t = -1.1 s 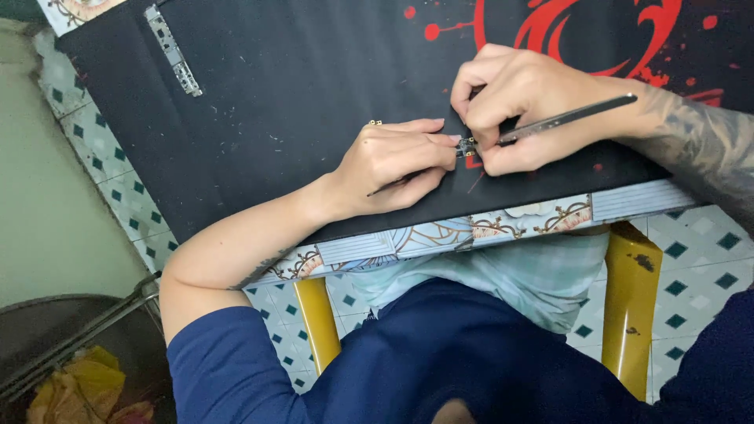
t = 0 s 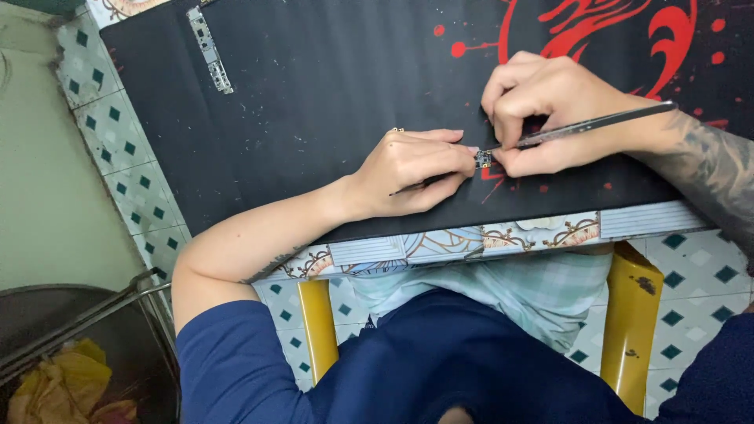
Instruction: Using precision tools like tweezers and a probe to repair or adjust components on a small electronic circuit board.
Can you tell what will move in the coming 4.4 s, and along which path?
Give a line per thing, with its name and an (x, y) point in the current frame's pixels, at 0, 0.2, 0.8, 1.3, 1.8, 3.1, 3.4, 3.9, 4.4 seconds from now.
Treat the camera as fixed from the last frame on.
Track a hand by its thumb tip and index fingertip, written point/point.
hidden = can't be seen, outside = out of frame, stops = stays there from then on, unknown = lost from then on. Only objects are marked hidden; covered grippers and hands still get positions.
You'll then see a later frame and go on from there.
silver metal tweezers: (586, 126) (576, 139) (573, 139) (575, 137) (572, 143) (581, 138) (575, 139) (573, 136) (584, 126)
right hand: (496, 157)/(525, 151) (501, 174)/(523, 164) (499, 168)/(526, 162) (496, 169)/(524, 163) (497, 169)/(528, 163) (500, 177)/(527, 169) (497, 174)/(527, 166) (496, 163)/(524, 158) (498, 155)/(529, 152)

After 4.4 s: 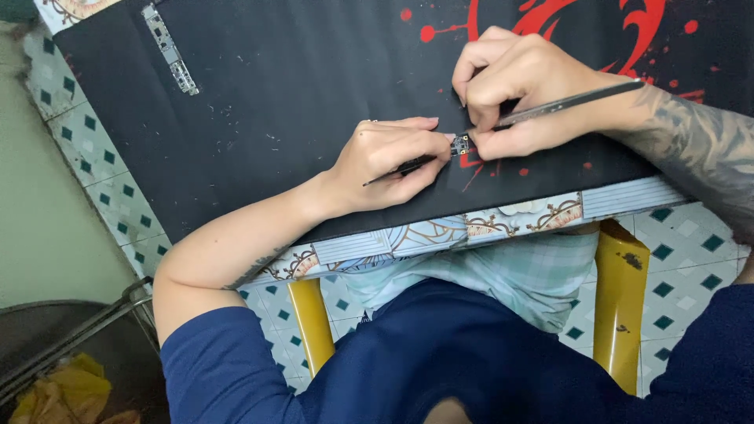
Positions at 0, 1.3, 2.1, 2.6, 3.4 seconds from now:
silver metal tweezers: (557, 106) (555, 113) (559, 87) (487, 98) (495, 83)
small circuit board: (458, 145) (459, 144) (455, 144) (450, 146) (449, 127)
right hand: (473, 141)/(504, 136) (473, 148)/(507, 141) (454, 112)/(484, 105) (461, 165)/(425, 99) (462, 124)/(436, 88)

